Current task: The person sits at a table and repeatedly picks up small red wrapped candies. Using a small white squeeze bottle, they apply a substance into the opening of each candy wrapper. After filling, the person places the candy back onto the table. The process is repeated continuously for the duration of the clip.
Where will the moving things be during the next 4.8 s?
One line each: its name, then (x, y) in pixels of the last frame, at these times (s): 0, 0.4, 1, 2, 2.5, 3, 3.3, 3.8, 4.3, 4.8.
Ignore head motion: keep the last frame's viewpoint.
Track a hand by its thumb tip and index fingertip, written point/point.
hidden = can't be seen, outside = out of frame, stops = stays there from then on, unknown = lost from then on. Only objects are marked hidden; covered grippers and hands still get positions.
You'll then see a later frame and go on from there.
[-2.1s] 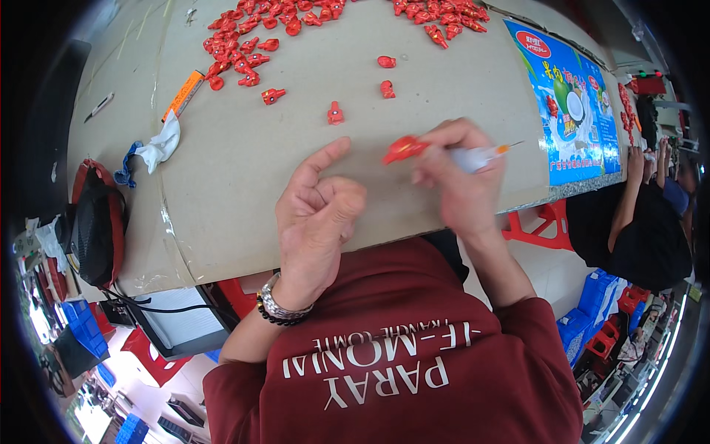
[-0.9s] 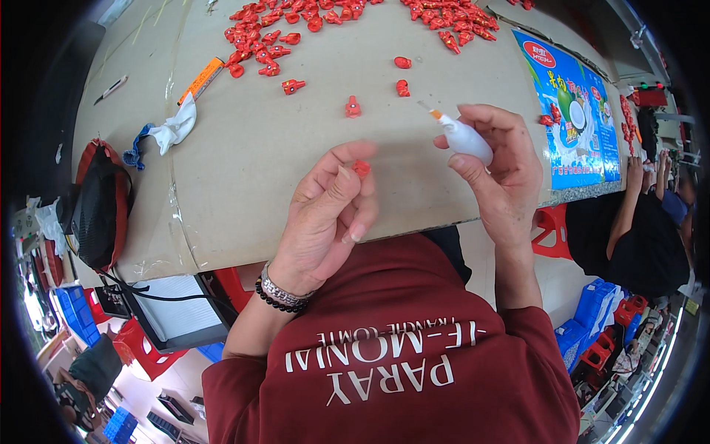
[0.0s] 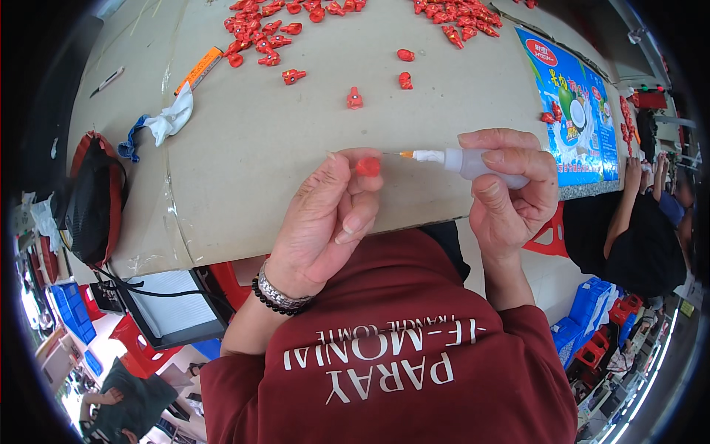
small white squeeze bottle: (475, 164) (457, 173) (441, 174) (444, 173) (445, 174) (449, 175) (452, 178) (449, 175) (456, 181) (517, 142)
left hand: (331, 155)/(373, 154) (343, 159)/(373, 165) (341, 157)/(377, 175) (342, 156)/(376, 176) (344, 158)/(378, 174) (351, 162)/(377, 164) (352, 165)/(374, 160) (352, 167)/(368, 155) (353, 167)/(357, 151) (343, 164)/(355, 150)
right hand: (480, 178)/(490, 159) (458, 189)/(472, 173) (436, 196)/(454, 186) (437, 191)/(453, 182) (440, 191)/(456, 185) (445, 191)/(459, 188) (449, 193)/(464, 190) (447, 190)/(461, 188) (448, 208)/(468, 198) (505, 161)/(535, 133)

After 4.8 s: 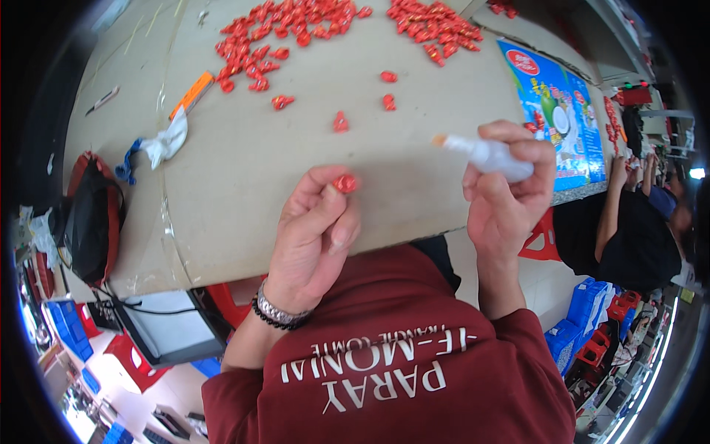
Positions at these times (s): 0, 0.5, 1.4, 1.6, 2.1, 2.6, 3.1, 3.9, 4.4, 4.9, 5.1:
small white squeeze bottle: (495, 158) (458, 93) (428, 174) (421, 207) (421, 212) (418, 220) (412, 221) (411, 221) (558, 131) (555, 128) (544, 125)
red cone-shaped piece: (345, 183) (347, 186) (343, 177) (346, 181) (351, 189) (354, 195) (351, 194) (352, 190) (522, 104) stops
rounded red piece: (388, 102) (388, 102) (364, 167) (356, 180) (358, 191) (361, 198) (358, 194) (362, 191) (531, 108) (526, 115) (526, 115)
left hand: (332, 187)/(343, 173) (331, 184)/(350, 182) (325, 177)/(341, 175) (332, 182)/(346, 182) (341, 190)/(350, 192) (350, 196)/(352, 200) (350, 197)/(349, 202) (350, 197)/(351, 195) (298, 137)/(281, 117) (285, 100)/(274, 102) (268, 102)/(283, 110)
right hand: (484, 176)/(513, 147) (425, 103)/(428, 86) (373, 178)/(389, 160) (367, 194)/(381, 176) (370, 203)/(380, 189) (368, 205)/(377, 199) (366, 204)/(377, 200) (372, 204)/(383, 198) (532, 118)/(537, 118) (540, 118)/(546, 113) (522, 126)/(536, 102)

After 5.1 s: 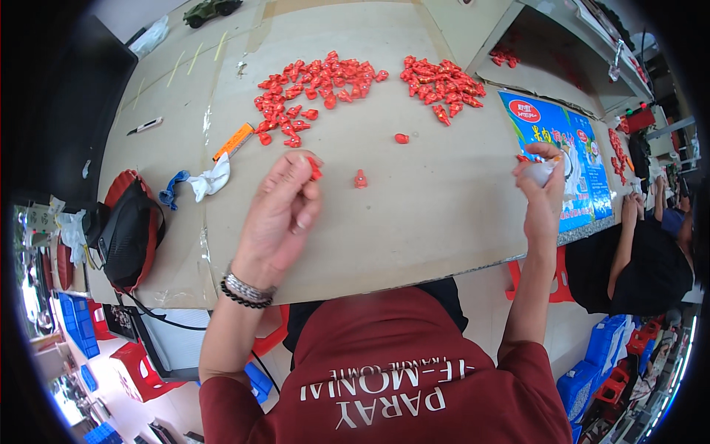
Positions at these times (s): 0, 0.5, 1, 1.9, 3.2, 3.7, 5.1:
small white squeeze bottle: (540, 171) (464, 192) (454, 230) (429, 236) (435, 238) (445, 233) (432, 150)
red cone-shaped piece: (314, 169) (371, 210) (368, 223) (368, 229) (364, 227) (360, 224) (354, 230)
left hand: (302, 160)/(314, 167) (368, 204)/(374, 201) (359, 221)/(373, 220) (359, 226)/(377, 231) (360, 228)/(360, 219) (356, 227)/(356, 215) (346, 229)/(355, 226)
right hand: (520, 174)/(532, 150) (453, 204)/(461, 176) (445, 245)/(463, 218) (420, 251)/(433, 232) (426, 258)/(441, 237) (436, 244)/(457, 219) (411, 157)/(419, 145)

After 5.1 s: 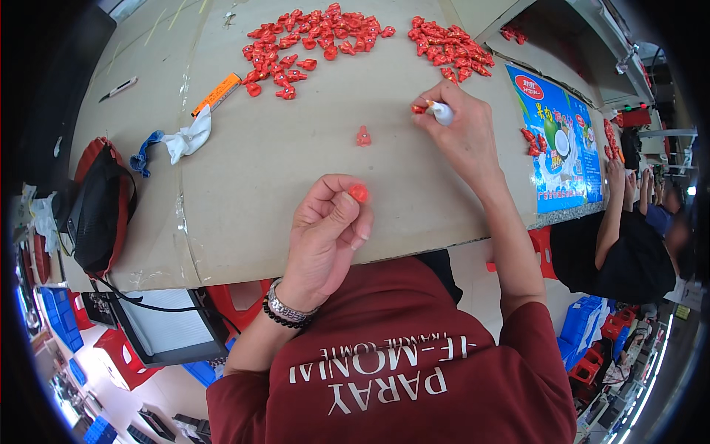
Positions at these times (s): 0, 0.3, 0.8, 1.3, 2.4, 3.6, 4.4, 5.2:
small white squeeze bottle: (442, 112) (450, 168) (431, 199) (417, 214) (423, 192) (453, 192) (567, 143) (553, 136)
red cone-shaped piece: (357, 193) (369, 183) (370, 188) (373, 201) (372, 192) (390, 196) hidden hidden
rounded red piece: (418, 109) (402, 168) (381, 190) (379, 207) (385, 195) (423, 187) hidden hidden
left hand: (349, 192)/(358, 189) (362, 185)/(369, 177) (365, 193)/(368, 184) (367, 204)/(371, 202) (368, 196)/(370, 194) (384, 210)/(363, 172) (351, 192)/(351, 175) (366, 38)/(373, 27)
right hand: (417, 118)/(427, 106) (405, 175)/(415, 163) (391, 192)/(399, 182) (387, 211)/(399, 202) (386, 206)/(395, 191) (412, 193)/(413, 184) (553, 141)/(556, 135) (529, 130)/(532, 116)

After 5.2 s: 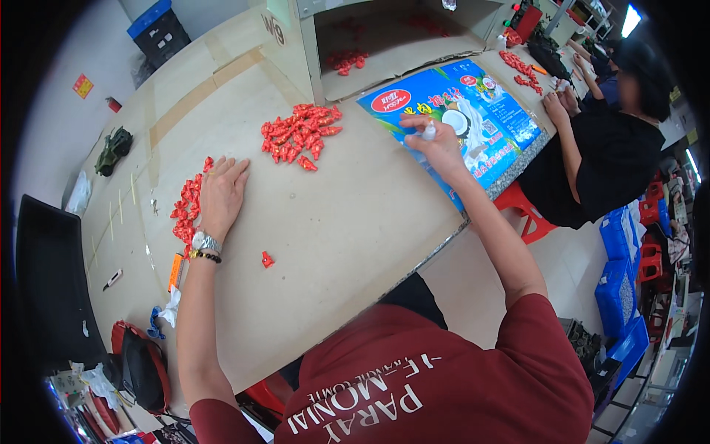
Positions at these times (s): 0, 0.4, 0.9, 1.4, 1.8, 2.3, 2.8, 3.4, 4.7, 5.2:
small white squeeze bottle: (428, 132) (385, 144) (365, 163) (365, 163) (365, 163) (365, 163) (365, 163) (365, 163) (365, 163) (372, 155)
red cone-shaped piece: (267, 260) (267, 260) (267, 260) (267, 260) (267, 260) hidden hidden hidden (260, 270) (272, 280)
handful of rounded red pieces: (346, 61) (346, 61) (346, 61) (349, 55) (363, 52) (382, 50) (285, 232) (281, 228) (305, 226) (305, 226)
pile of red cone-shaped pieces: (193, 204) (191, 209) (201, 218) stops
left hand: (240, 173)/(240, 160) (228, 211)/(232, 193) (262, 272)/(246, 242) (295, 277)/(265, 250) (286, 278)/(275, 257) (277, 274)/(273, 259) (270, 273)/(266, 264) (268, 276)/(266, 266) (250, 276)/(254, 255) (260, 281)/(258, 273)
right hand: (410, 141)/(404, 126) (361, 155)/(362, 154) (379, 113)/(368, 92) (329, 73)/(331, 57) (336, 68)/(335, 60) (368, 30)/(371, 30) (282, 237)/(279, 224) (284, 261)/(279, 229) (346, 233)/(343, 228) (365, 167)/(365, 142)

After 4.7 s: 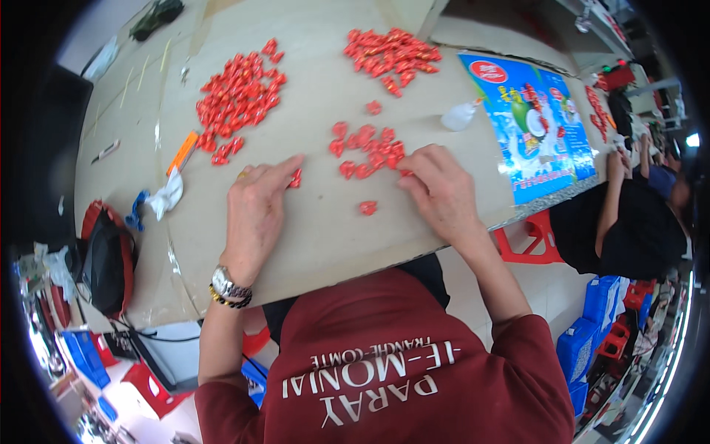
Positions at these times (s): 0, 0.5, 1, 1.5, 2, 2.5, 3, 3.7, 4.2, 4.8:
small white squeeze bottle: (459, 115) (462, 112) (469, 134) (415, 171) (402, 213) (369, 227) (368, 225) (366, 229) stops
red cone-shaped piece: (295, 179) (307, 196) (331, 208) (326, 216) (318, 219) (315, 221) (317, 224) (314, 224) (306, 224) (304, 224)
left hand: (278, 183)/(295, 159) (291, 192)/(293, 181) (326, 221)/(316, 192) (331, 221)/(323, 209) (307, 222)/(317, 212) (305, 222)/(324, 216) (307, 223)/(325, 219) (303, 223)/(310, 214) (301, 226)/(300, 213) (298, 224)/(298, 214)
right hand: (409, 176)/(411, 169) (448, 120)/(459, 97) (461, 130)/(468, 92) (412, 183)/(424, 149) (411, 221)/(415, 194) (375, 235)/(381, 219) (373, 241)/(383, 218) (371, 238)/(380, 224) (376, 247)/(386, 227) (375, 242)/(386, 223)

